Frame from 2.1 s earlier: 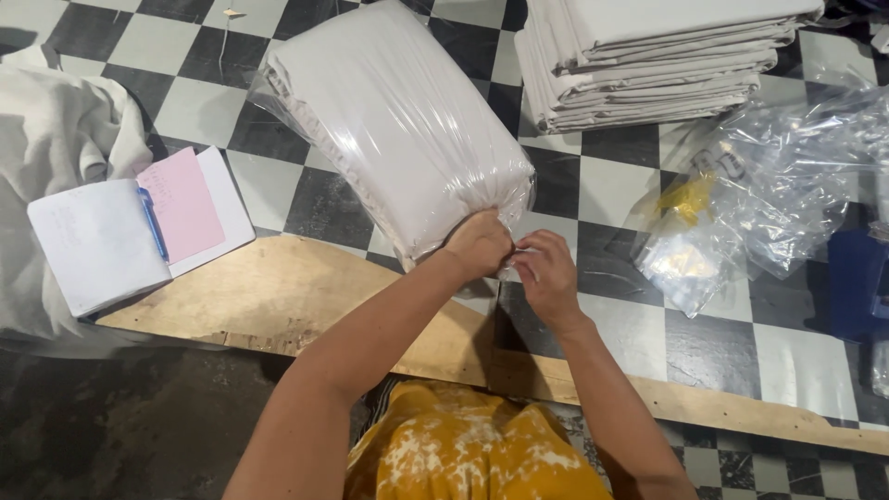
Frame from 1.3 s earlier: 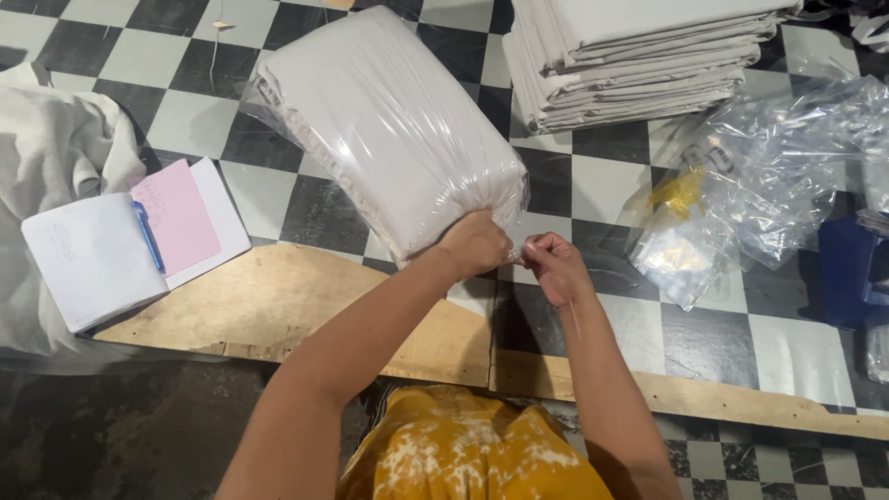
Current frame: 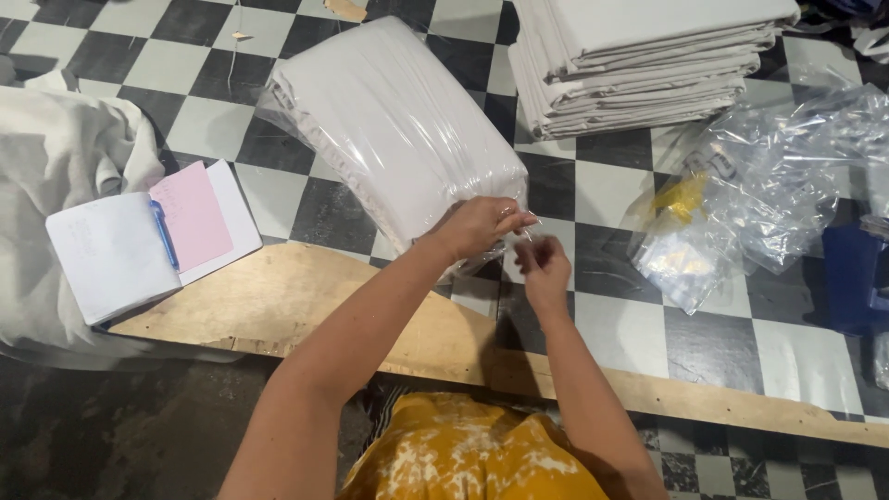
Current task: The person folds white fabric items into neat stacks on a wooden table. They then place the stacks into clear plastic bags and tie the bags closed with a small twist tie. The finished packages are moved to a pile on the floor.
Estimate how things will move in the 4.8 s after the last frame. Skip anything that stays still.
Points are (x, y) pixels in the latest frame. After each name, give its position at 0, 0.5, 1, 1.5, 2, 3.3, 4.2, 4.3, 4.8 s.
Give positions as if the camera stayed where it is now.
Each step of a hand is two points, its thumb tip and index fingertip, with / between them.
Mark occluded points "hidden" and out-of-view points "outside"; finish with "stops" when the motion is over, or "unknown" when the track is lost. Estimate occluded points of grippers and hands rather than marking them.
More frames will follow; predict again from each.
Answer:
white fabric stack in clear plastic bag: (399, 136) (389, 136) (393, 139) (392, 136) (387, 135) (379, 138) (380, 133) (381, 131) (388, 131)
thin white twist tie: (526, 236) (522, 248) (499, 266) (513, 246) (520, 254) hidden hidden hidden hidden
left hand: (533, 222)/(515, 230) (529, 216)/(510, 220) (500, 247)/(506, 231) (513, 253)/(503, 229) (521, 248)/(498, 237) (509, 237)/(498, 203) (501, 237)/(501, 195) (500, 237)/(501, 196) (500, 236)/(495, 204)
right hand: (516, 244)/(525, 235) (506, 269)/(508, 257) (502, 261)/(501, 261) (525, 258)/(527, 237) (522, 259)/(519, 251) (477, 227)/(488, 224) (499, 224)/(490, 227) (501, 220)/(491, 223) (496, 232)/(490, 221)

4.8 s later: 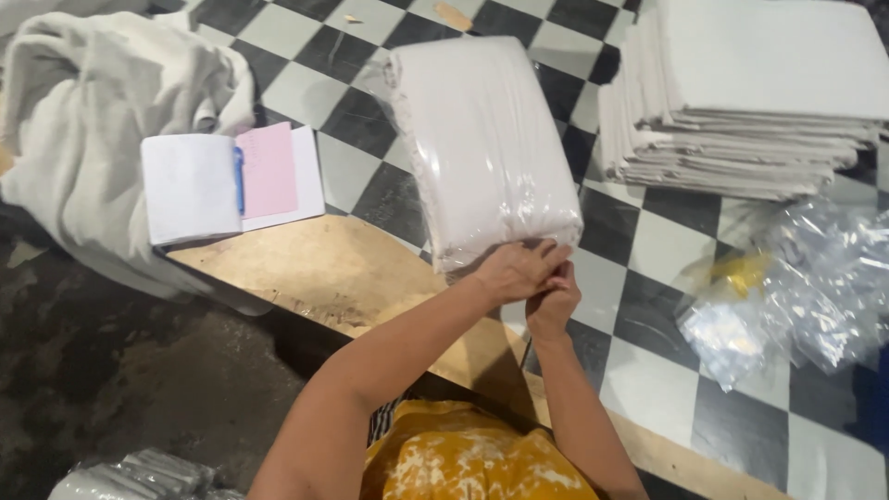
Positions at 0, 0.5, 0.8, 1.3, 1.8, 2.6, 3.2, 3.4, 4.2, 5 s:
white fabric stack in clear plastic bag: (482, 150) (486, 147) (487, 148) (481, 151) (488, 152) (486, 158) (489, 145) (492, 133) (481, 131) (482, 144)
thin white twist tie: hidden hidden (558, 279) (555, 270) (546, 280) (554, 309) (567, 296) (549, 294) hidden hidden
left hand: (559, 279)/(564, 246) (548, 284)/(549, 262) (535, 268)/(549, 258) (552, 248)/(554, 255) (555, 232)/(556, 243) (559, 288)/(566, 273) (569, 300)/(571, 264) (576, 285)/(569, 273) (569, 284)/(584, 239) (548, 278)/(555, 245)
right hand: (555, 274)/(553, 261) (549, 280)/(558, 265) (561, 294)/(567, 278) (545, 289)/(545, 266) (536, 294)/(539, 291) (566, 306)/(567, 304) (569, 301)/(573, 293) (546, 298)/(547, 297) (535, 277)/(549, 276) (533, 274)/(534, 273)

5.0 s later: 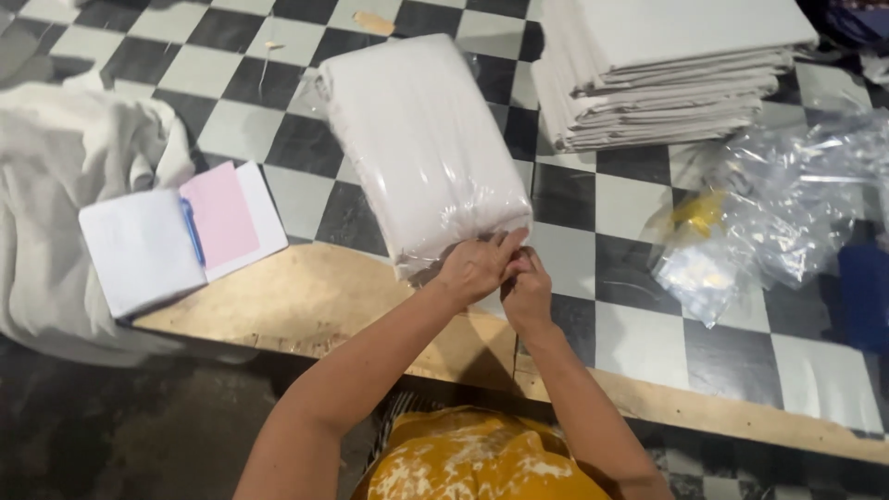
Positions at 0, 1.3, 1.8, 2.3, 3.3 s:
thin white twist tie: hidden (507, 254) (493, 285) (497, 270) (484, 277)
left hand: (519, 265)/(518, 231) (498, 282)/(492, 276) (485, 285)/(496, 272) (490, 279)/(492, 271) (482, 293)/(473, 270)
right hand: (503, 266)/(504, 265) (513, 247)/(515, 242) (499, 289)/(500, 289) (505, 268)/(506, 271) (495, 277)/(489, 274)

